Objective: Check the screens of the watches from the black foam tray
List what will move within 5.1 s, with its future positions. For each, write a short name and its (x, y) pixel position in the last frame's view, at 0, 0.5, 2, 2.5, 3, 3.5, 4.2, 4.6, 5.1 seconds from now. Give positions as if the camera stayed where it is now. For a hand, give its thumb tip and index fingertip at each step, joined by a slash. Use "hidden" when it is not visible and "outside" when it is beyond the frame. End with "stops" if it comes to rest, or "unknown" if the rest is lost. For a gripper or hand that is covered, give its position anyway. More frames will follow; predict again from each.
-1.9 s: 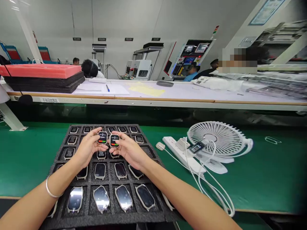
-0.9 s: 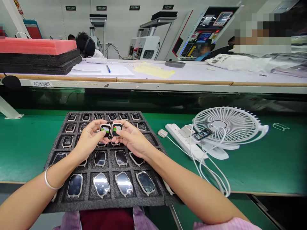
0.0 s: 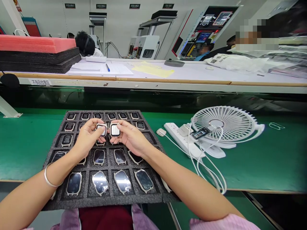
silver smartwatch body: (101, 130) (102, 129) (104, 128) (103, 127) (103, 128) (103, 126) (101, 129) (105, 128) (132, 138)
silver smartwatch body: (115, 130) (115, 129) (116, 128) (117, 128) (117, 128) (118, 128) (119, 129) (119, 124) (150, 134)
left hand: (107, 127)/(102, 124) (108, 131)/(103, 122) (106, 133)/(104, 121) (106, 130)/(104, 120) (105, 127)/(104, 119) (104, 129)/(102, 116) (106, 127)/(104, 122) (110, 136)/(104, 122) (133, 144)/(132, 134)
right hand: (115, 125)/(112, 123) (114, 132)/(112, 122) (114, 135)/(114, 122) (115, 127)/(115, 123) (115, 128)/(116, 123) (116, 128)/(116, 122) (117, 124)/(116, 123) (120, 131)/(119, 115) (148, 140)/(142, 128)

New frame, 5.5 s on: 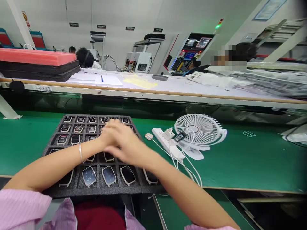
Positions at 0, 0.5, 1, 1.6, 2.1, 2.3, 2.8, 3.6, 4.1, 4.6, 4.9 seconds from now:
silver smartwatch body: (118, 137) (114, 135) (110, 131) (110, 131) (110, 131) (110, 131) hidden hidden hidden hidden hidden
black foam tray: (98, 150) (98, 150) (101, 146) (105, 143) stops
silver smartwatch body: (54, 152) (54, 152) (54, 152) (54, 152) (64, 134) (70, 121) (93, 121) stops
silver smartwatch body: hidden (74, 152) (74, 152) (74, 152) (79, 141) (80, 141) (101, 122) stops
left hand: (127, 137)/(124, 131) (78, 136)/(79, 131) (53, 139)/(63, 137) (71, 142)/(64, 141) (70, 137)/(66, 136) (77, 125)/(76, 122) (99, 125)/(98, 119) (96, 125)/(95, 117) (96, 127)/(96, 119) stops
right hand: (106, 149)/(101, 134) (101, 166)/(92, 148) (103, 181)/(91, 175) (85, 135)/(89, 134) (78, 147)/(81, 140) (84, 143)/(83, 139) (103, 121)/(103, 121) (103, 125)/(99, 118) stops

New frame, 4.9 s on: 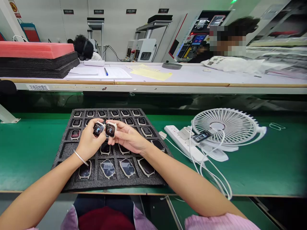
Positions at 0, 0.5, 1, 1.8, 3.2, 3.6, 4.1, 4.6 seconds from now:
silver smartwatch body: (98, 128) (98, 129) (98, 129) (99, 129) (104, 128) (103, 128) (104, 129) (105, 130)

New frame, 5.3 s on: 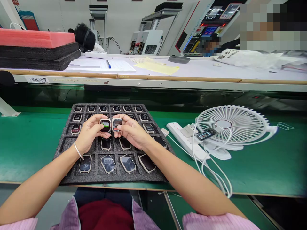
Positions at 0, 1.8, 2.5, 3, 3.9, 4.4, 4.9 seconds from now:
silver smartwatch body: (105, 126) (92, 113) (104, 120) stops
silver smartwatch body: (117, 125) hidden (118, 119) stops
left hand: (106, 125)/(106, 119) (106, 120)/(98, 97) (108, 124)/(103, 110) stops

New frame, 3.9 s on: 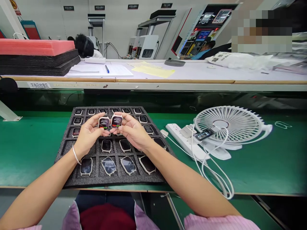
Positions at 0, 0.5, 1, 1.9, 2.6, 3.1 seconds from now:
left hand: (106, 129)/(104, 114) (107, 130)/(105, 114) (107, 130)/(104, 114) (108, 129)/(104, 114) (105, 128)/(106, 116) (100, 123)/(101, 111)
right hand: (117, 129)/(115, 115) (117, 128)/(115, 114) (116, 128)/(114, 115) (116, 129)/(114, 114) (116, 127)/(116, 117) (118, 113)/(115, 112)

